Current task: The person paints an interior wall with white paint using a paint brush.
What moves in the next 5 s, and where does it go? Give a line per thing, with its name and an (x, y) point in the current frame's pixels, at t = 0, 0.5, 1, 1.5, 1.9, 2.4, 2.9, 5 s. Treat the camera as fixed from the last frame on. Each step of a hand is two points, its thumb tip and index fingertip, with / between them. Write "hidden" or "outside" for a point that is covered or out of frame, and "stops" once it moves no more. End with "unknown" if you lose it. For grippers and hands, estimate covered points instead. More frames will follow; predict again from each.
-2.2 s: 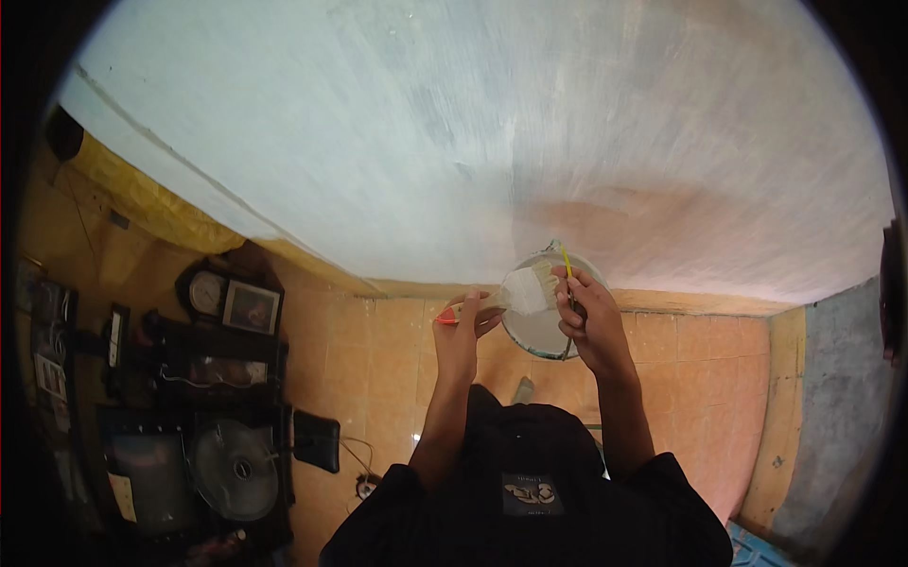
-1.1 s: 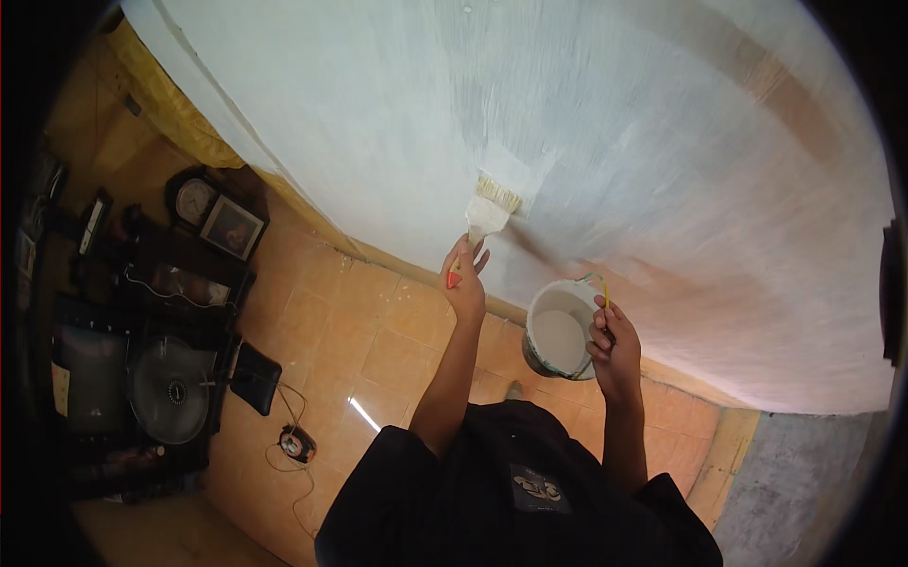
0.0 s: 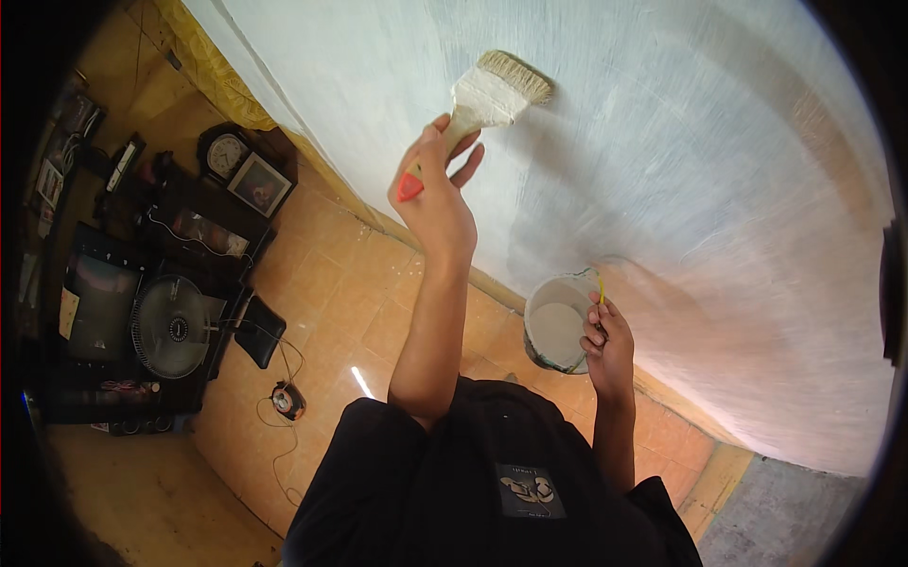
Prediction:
paint brush with red-tipped handle: (472, 112) (481, 248) (498, 133) (489, 255) (443, 97) (452, 225) (524, 102) (443, 182)
small paint bucket with yellow handle: (562, 326) (578, 346) (582, 354) (570, 345) (560, 338) (546, 329) (558, 339) (548, 338)
left hand: (436, 136)/(456, 125) (464, 253)/(470, 247) (459, 163)/(476, 151) (475, 258)/(478, 252) (400, 109)/(422, 104) (435, 230)/(443, 224) (486, 112)/(504, 104) (417, 191)/(426, 181)
right hand: (605, 306)/(592, 295) (618, 328)/(605, 318) (619, 333)/(607, 324) unknown

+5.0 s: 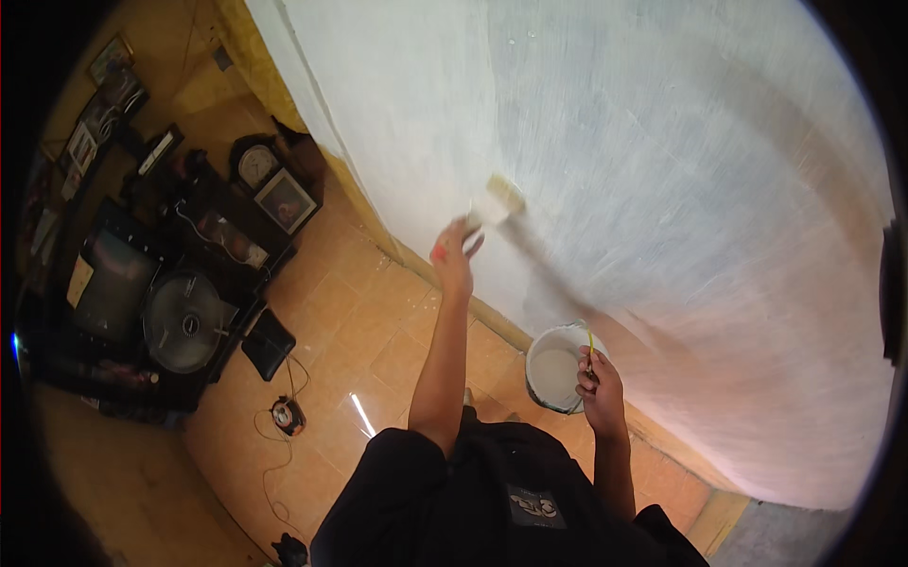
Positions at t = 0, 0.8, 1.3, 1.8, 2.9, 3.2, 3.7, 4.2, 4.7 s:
paint brush with red-tipped handle: (481, 217) (511, 312) (521, 301) (529, 314) (486, 248) (481, 280) (493, 155) (500, 280) (539, 206)
small paint bucket with yellow handle: (563, 369) (524, 332) (523, 325) (542, 329) (558, 345) (563, 352) (563, 350) (581, 366) (587, 370)
left hand: (457, 222)/(465, 214) (522, 295)/(501, 302) (532, 303)/(514, 306) (539, 307)/(533, 305) (468, 260)/(472, 256) (467, 276)/(470, 276) (459, 167)/(473, 167) (485, 286)/(487, 283) (517, 210)/(525, 209)
right hand: (598, 356)/(584, 350) (569, 310)/(539, 306) (577, 295)/(536, 293) (574, 309)/(555, 299) (599, 330)/(586, 323) (596, 335)/(584, 328) (598, 336)/(587, 329) (610, 348)/(598, 343) (609, 354)/(597, 350)

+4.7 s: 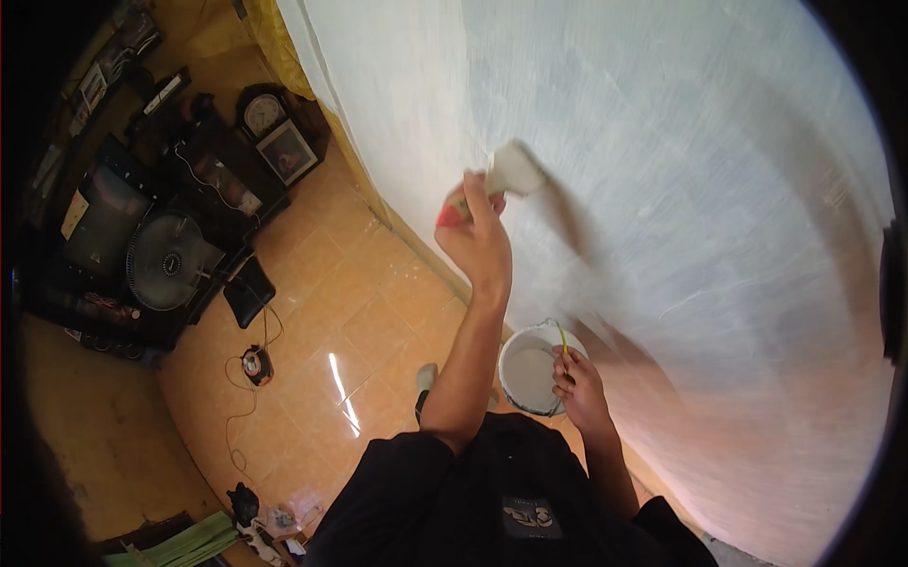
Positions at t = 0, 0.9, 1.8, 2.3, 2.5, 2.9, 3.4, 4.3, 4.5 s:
paint brush with red-tipped handle: (498, 179) (487, 252) (461, 248) (458, 223) (452, 276) (489, 250) (465, 286) (456, 282) (478, 280)
small paint bucket with yellow handle: (539, 370) (533, 374) (520, 376) (509, 372) (508, 377) (519, 383) stops
left hand: (469, 179)/(484, 180) (473, 253)/(480, 254) (449, 248)/(453, 249) (433, 234)/(441, 230) (442, 277)/(445, 277) (472, 259)/(479, 258) (453, 288)/(457, 288) (449, 283)/(453, 282) (468, 285)/(473, 283)
right hand: (566, 356)/(554, 350) (558, 366)/(547, 362) (540, 368)/(531, 367) (531, 365)/(521, 364) (529, 370)/(519, 369) (537, 376)/(530, 375) stops

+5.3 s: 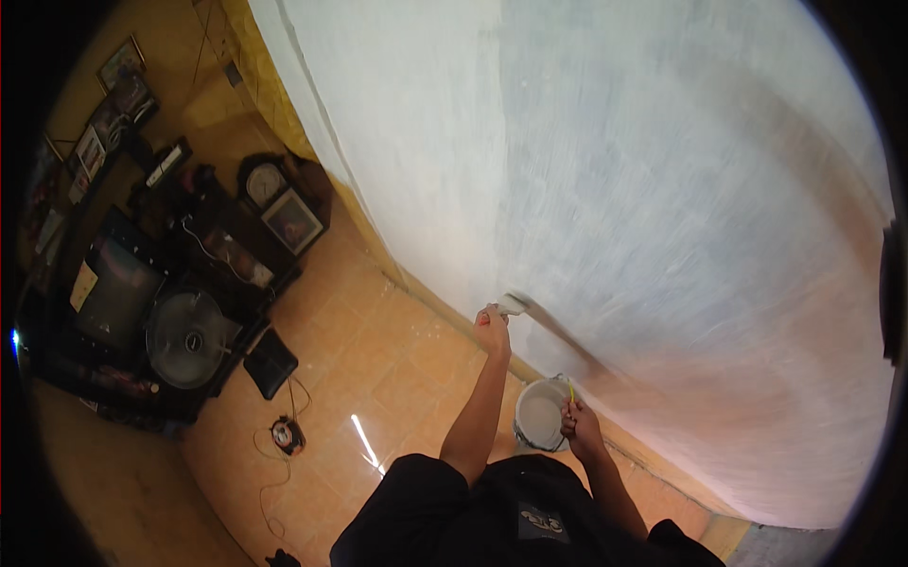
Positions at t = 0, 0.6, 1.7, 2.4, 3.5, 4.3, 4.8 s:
paint brush with red-tipped handle: (505, 308) outside (487, 360) (529, 381) (522, 394) (503, 351) (515, 341)
small paint bucket with yellow handle: (543, 415) (551, 410) (542, 396) (545, 399) (541, 390) (568, 428) (582, 426)
left hand: (484, 304)/(492, 305) outside (474, 350)/(475, 356) (537, 382)/(525, 385) (512, 388)/(512, 391) (491, 358)/(493, 355) (502, 346)/(506, 346)
right hand: (569, 404)/(564, 401) (568, 392)/(564, 390) (568, 382)/(551, 382) (591, 363)/(546, 378) (585, 371)/(555, 378) (611, 413)/(591, 423) (620, 412)/(602, 422)

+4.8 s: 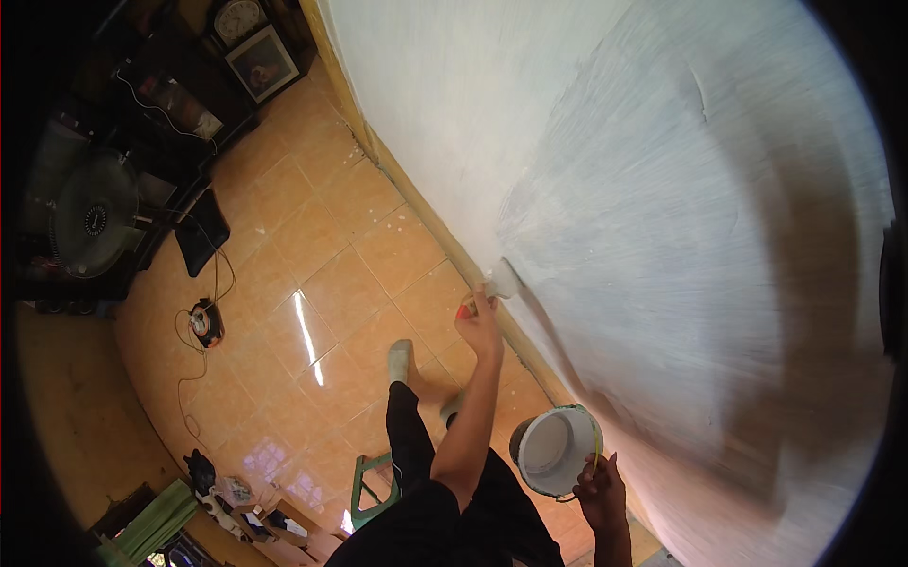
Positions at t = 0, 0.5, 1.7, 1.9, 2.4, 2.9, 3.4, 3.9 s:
paint brush with red-tipped handle: (492, 288) (496, 297) (460, 257) (447, 277) (483, 265) (495, 268) (482, 296) (488, 315)
small paint bucket with yellow handle: (555, 452) (540, 456) (526, 446) (525, 446) (517, 446) stops
left hand: (471, 291)/(476, 290) (468, 304)/(474, 299) (432, 260)/(440, 256) (431, 277)/(437, 276) (460, 275)/(471, 273) (461, 271)/(471, 273) (469, 301)/(475, 301) (471, 323)/(477, 321)
right hand: (613, 452)/(585, 459) (604, 454)/(577, 460) (587, 447)/(561, 454) (584, 449)/(558, 455) (573, 446)/(548, 453) (576, 446)/(550, 454) (576, 451)/(554, 458) (571, 452)/(552, 459)

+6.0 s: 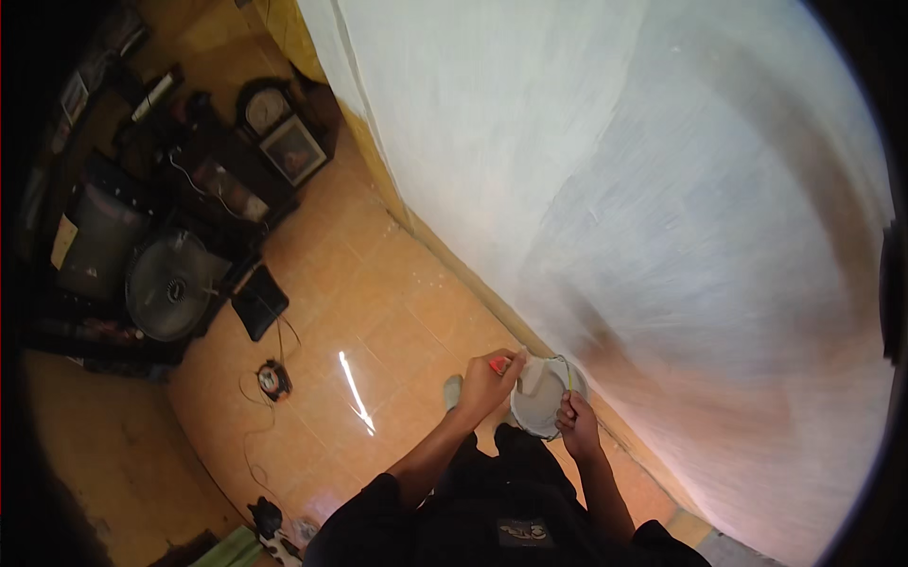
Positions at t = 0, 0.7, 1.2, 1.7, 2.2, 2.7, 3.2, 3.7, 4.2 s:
paint brush with red-tipped handle: (524, 370) (536, 343) (563, 334) (544, 319) (511, 290) (474, 251) (562, 104) hidden (488, 216)
small paint bucket with yellow handle: (546, 400) (557, 387) (580, 386) (567, 369) (536, 339) stops
left hand: (526, 355)/(523, 363) (555, 328)/(530, 336) (579, 330)/(556, 337) (561, 314)/(538, 320) (517, 262)/(504, 278) (447, 217)/(454, 232) (545, 126)/(569, 109) unknown
right hand: (577, 393)/(568, 399) (621, 350)/(571, 358) (664, 333)/(594, 343) (648, 316)/(579, 322) (633, 313)/(573, 309) (632, 316)/(572, 305) (626, 320)/(577, 312) (623, 320)/(578, 313) (615, 319)/(575, 314)

